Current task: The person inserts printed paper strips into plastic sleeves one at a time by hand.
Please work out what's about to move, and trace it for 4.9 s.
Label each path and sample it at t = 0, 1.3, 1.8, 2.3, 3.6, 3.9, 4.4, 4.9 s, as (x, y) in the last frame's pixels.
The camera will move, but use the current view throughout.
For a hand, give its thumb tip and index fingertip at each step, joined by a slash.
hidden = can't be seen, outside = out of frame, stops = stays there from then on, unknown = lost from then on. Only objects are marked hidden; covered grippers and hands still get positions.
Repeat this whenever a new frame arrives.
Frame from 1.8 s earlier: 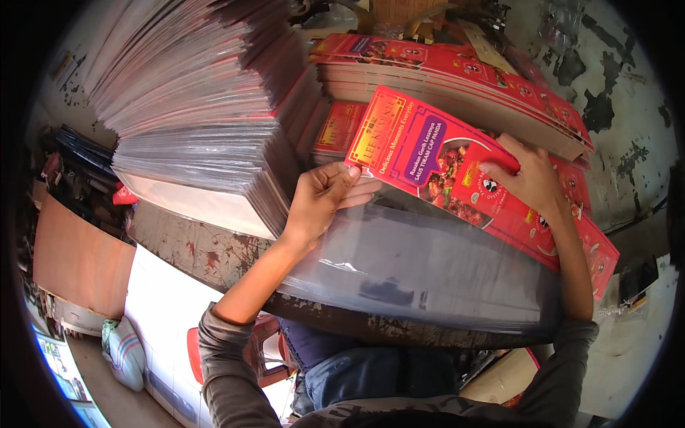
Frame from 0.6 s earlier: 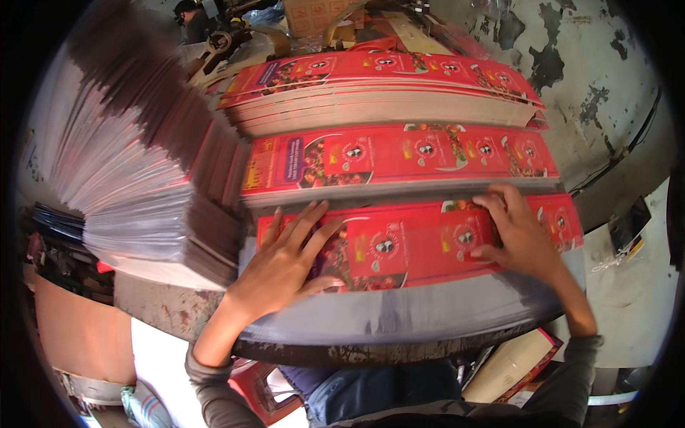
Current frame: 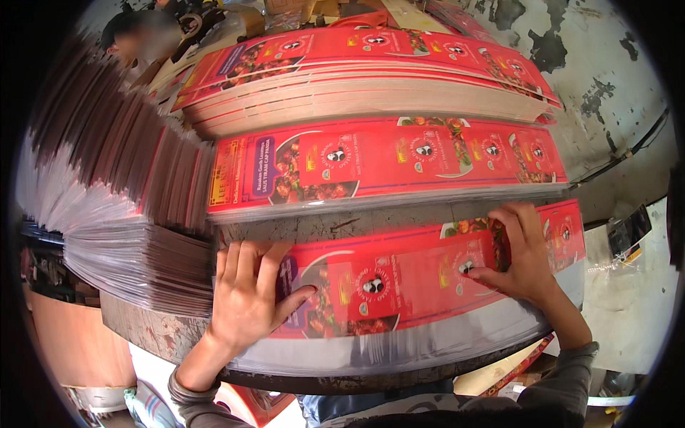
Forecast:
red printed paper strip: (417, 278) (411, 271) (413, 278) (411, 283) (390, 151) (382, 149) stops
clear plastic sleeve: (417, 287) (412, 277) (413, 279) (411, 283) (390, 156) (382, 154) stops
red printed paper strip: (369, 44) (369, 44) (369, 44) (369, 44) (369, 44) (369, 44) (385, 27) outside
clear plastic sleeve: (417, 345) (417, 345) (417, 345) (417, 345) (417, 345) (417, 345) (417, 345) (406, 356)
left hand: (303, 292)/(281, 244) (301, 283)/(289, 236) (287, 267)/(272, 254) (284, 255)/(274, 251) (322, 272)/(311, 219) (315, 274)/(303, 225) (322, 299)/(312, 257) (304, 291)/(319, 287)
right hand: (471, 272)/(495, 215) (472, 263)/(499, 208) (477, 250)/(504, 219) (489, 229)/(505, 222) (395, 196)/(408, 139) (390, 80)/(399, 41) (413, 36)/(442, 9) outside

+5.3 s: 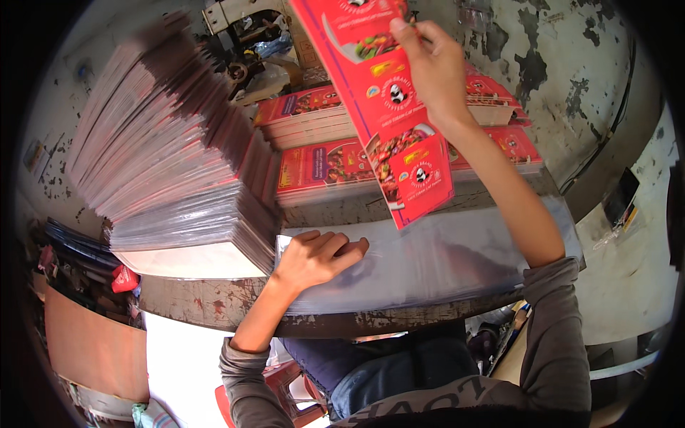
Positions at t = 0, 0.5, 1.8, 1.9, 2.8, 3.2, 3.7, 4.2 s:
red printed paper strip: (359, 32) (352, 97) (437, 172) (430, 168) (419, 164) (422, 163) (427, 196) (417, 216)
clear plastic sleeve: (428, 259) (439, 257) (436, 232) (430, 233) (409, 226) (413, 223) (427, 224) (419, 234)
left hand: (343, 250)/(358, 245) (328, 240)/(339, 229) (293, 209)/(284, 211) (299, 207)/(290, 209) (305, 202)/(284, 187) (305, 200)/(316, 195) (299, 201)/(311, 194) (357, 261)/(345, 202)
right hand: (386, 27)/(390, 42) (372, 77)/(387, 84) (486, 162)/(499, 153) (488, 160)/(499, 150) (445, 154)/(461, 134) (450, 158)/(463, 136) (439, 185)/(456, 168) (433, 196)/(436, 171)

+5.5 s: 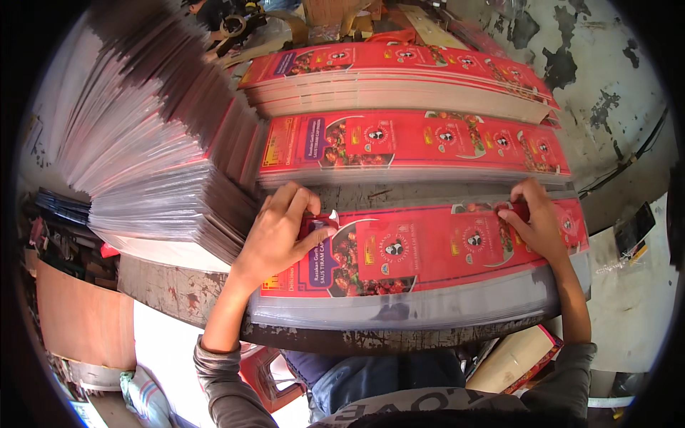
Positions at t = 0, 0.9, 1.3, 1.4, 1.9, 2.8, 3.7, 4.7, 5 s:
red printed paper strip: (433, 247) (420, 145) (416, 136) stops
clear plastic sleeve: (433, 250) (420, 149) (416, 139) stops
red printed paper strip: (396, 56) (396, 56) (396, 56) (396, 56) (394, 58) outside (360, 25) (448, 161) (443, 164)
clear plastic sleeve: (428, 307) (428, 307) (428, 307) (428, 307) (428, 307) (437, 263) (435, 258) (430, 232) (423, 236)
left hand: (327, 230)/(309, 212) (355, 190)/(348, 143) (353, 178)/(354, 135) (352, 178)/(348, 133) (351, 184)/(341, 133) (340, 257)/(326, 214) (314, 226)/(324, 214) (309, 188)/(283, 160) (300, 183)/(303, 178)
right hand: (501, 215)/(518, 200) (485, 148)/(487, 125) (479, 169)/(481, 134) (481, 151)/(478, 129) (420, 61)/(437, 44) (549, 19)/(553, 31) (419, 29)/(435, 40) (537, 164)/(550, 164) (540, 167)/(556, 168)

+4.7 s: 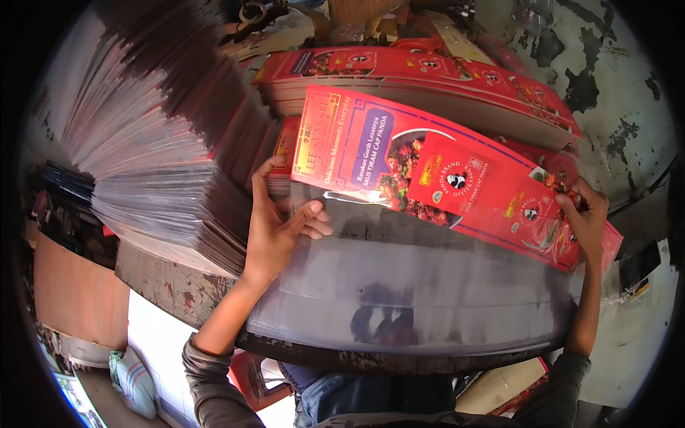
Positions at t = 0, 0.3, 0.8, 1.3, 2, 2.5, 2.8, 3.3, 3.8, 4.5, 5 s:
red printed paper strip: (466, 184) (458, 186) (436, 197) (449, 191) (451, 223) (452, 237) (451, 238) (449, 242) (445, 257) (446, 281) (443, 285)
clear plastic sleeve: (439, 257) (430, 259) (420, 253) (427, 249) (432, 262) (445, 273) (441, 273) (438, 278) (438, 287) (439, 295) (439, 296)
left hand: (317, 200)/(292, 166) (308, 194)/(312, 187) (301, 188)/(315, 188) (306, 190)/(319, 187) (297, 198)/(306, 189) (343, 290)/(346, 212) (342, 286)/(342, 207) (338, 287)/(342, 208) (336, 283)/(338, 209) (338, 299)/(336, 232) (347, 300)/(346, 235)
right hand: (555, 193)/(568, 195) (557, 197)/(573, 199) (480, 193)/(492, 187) (443, 156)/(455, 143) (433, 194)/(447, 178) (484, 251)/(488, 204) (526, 270)/(549, 208) (531, 273)/(550, 216) (530, 268)/(549, 220) (543, 244)/(559, 242) (515, 293)/(535, 249)

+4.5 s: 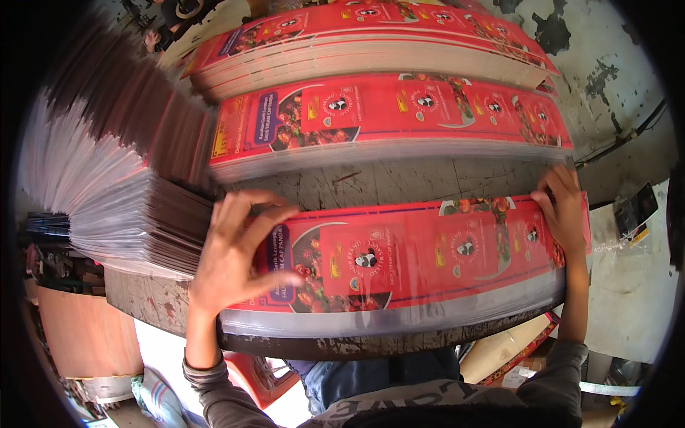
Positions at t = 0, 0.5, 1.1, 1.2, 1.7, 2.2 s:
red printed paper strip: (420, 250) (418, 254) (417, 249) (418, 249) (420, 240) (422, 227)
clear plastic sleeve: (420, 262) (419, 261) (417, 254) (418, 253) (420, 242) (422, 227)
left hand: (305, 286)/(289, 214) (317, 283)/(303, 214) (314, 253)/(288, 207) (314, 251)/(288, 206) (305, 230)/(286, 207) (276, 192)/(266, 192)
right hand: (529, 194)/(546, 191) (504, 251)/(521, 201) (503, 225)/(521, 194) (501, 223)/(519, 192) (507, 211)/(520, 199) (522, 176)/(533, 176)

